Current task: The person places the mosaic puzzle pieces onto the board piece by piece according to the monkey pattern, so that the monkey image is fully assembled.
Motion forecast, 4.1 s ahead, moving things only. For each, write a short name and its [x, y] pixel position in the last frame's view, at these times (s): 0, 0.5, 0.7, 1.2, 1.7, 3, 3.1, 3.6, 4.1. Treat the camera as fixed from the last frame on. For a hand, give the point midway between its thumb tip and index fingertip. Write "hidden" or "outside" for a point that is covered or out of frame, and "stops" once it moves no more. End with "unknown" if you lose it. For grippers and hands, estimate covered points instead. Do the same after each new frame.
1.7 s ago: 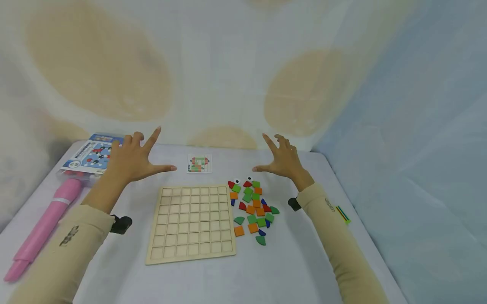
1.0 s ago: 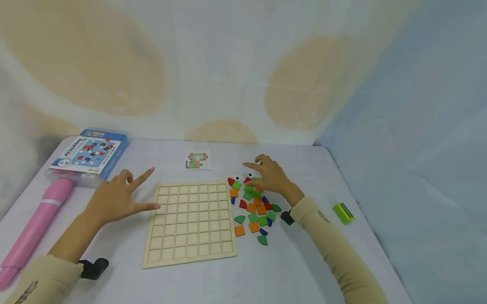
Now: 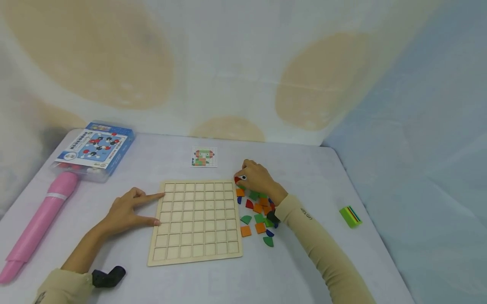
red quarter-circle tile: [237, 180] [240, 178] [240, 179] [240, 181] [241, 181] [179, 196] stops
right hand: [237, 181] [240, 181] [240, 181] [243, 182] [242, 183] [182, 197] [182, 198] [187, 186] [261, 179]

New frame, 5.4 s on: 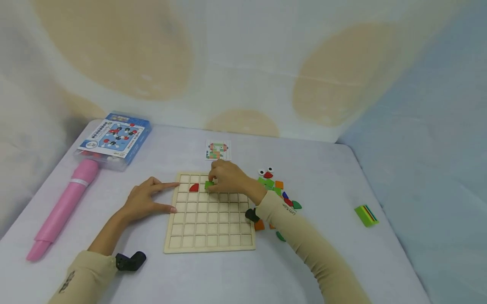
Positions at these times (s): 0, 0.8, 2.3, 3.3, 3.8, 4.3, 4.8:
green square tile: [263, 181] [263, 181] [215, 186] stops
green square tile: [270, 183] [270, 183] [270, 183] [270, 183] [270, 182] [251, 179] [224, 187]
right hand: [211, 187] [214, 182] [216, 188] [272, 182] [273, 184] [253, 181] [227, 189]

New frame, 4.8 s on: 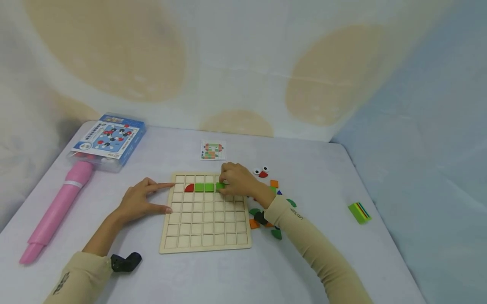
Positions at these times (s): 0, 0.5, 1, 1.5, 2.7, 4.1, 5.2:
red quarter-circle tile: [263, 175] [263, 175] [263, 175] [263, 175] [262, 174] [263, 176] [229, 185]
right hand: [221, 188] [220, 189] [221, 188] [259, 175] [266, 181] [263, 177] [227, 187]

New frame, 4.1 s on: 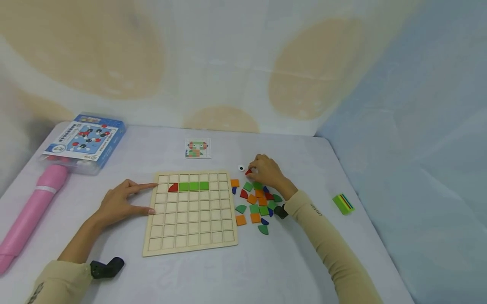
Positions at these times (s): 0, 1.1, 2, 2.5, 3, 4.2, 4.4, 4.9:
red quarter-circle tile: [249, 172] [214, 183] stops
right hand: [249, 174] [212, 185] [216, 186] [245, 171] [252, 172] [238, 190] stops

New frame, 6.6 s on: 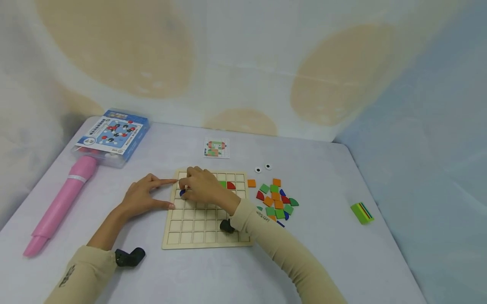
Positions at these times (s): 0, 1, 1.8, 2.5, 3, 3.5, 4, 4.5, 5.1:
orange square tile: [251, 183] hidden [248, 182] [193, 193] stops
right hand: [183, 194] [234, 178] [246, 184] [193, 194] [192, 192] [188, 193] [181, 197] [249, 164] [262, 172]

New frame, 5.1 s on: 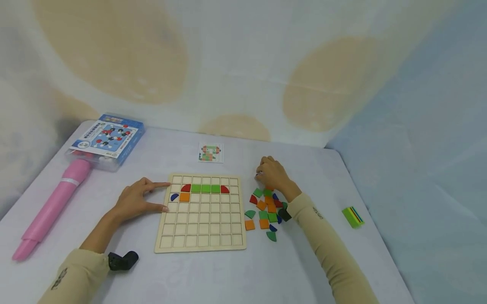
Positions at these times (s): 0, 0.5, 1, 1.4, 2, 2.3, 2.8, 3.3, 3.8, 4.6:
round eye tile: [259, 173] [208, 192] [196, 197] stops
round eye tile: [262, 170] [262, 170] [262, 170] [262, 170] [262, 170] [262, 170] [263, 169] [240, 185] [215, 196] [216, 197]
right hand: [257, 176] [209, 192] [197, 199] [196, 198] [224, 176] [265, 167] [265, 171] [241, 187] [217, 199] [259, 181]

